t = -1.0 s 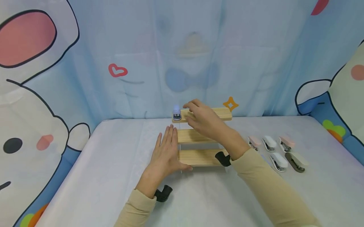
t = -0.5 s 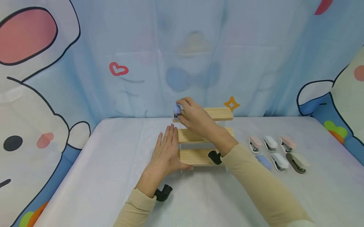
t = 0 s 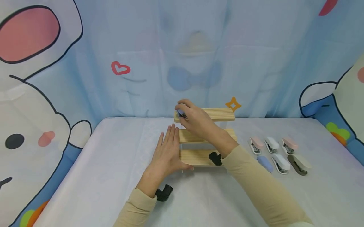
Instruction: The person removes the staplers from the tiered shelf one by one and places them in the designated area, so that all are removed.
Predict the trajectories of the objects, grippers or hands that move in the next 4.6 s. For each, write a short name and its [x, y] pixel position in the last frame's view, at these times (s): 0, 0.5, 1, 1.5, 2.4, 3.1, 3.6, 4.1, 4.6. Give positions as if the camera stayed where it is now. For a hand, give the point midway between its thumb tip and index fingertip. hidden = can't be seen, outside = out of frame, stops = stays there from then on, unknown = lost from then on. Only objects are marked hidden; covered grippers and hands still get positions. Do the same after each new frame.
small blue stapler: [182, 113] [183, 114] [185, 115] [191, 115] [210, 117] [224, 124] [233, 131] [243, 140] [250, 146]
right hand: [187, 114] [189, 114] [191, 115] [197, 114] [216, 118] [229, 125] [239, 131] [246, 137] [253, 145]

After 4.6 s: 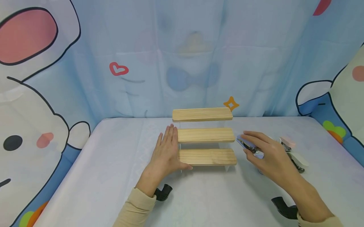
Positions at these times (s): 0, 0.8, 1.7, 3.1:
small blue stapler: [247, 144] [264, 157] [275, 173] [274, 184]
right hand: [251, 143] [264, 155] [272, 173] [273, 184]

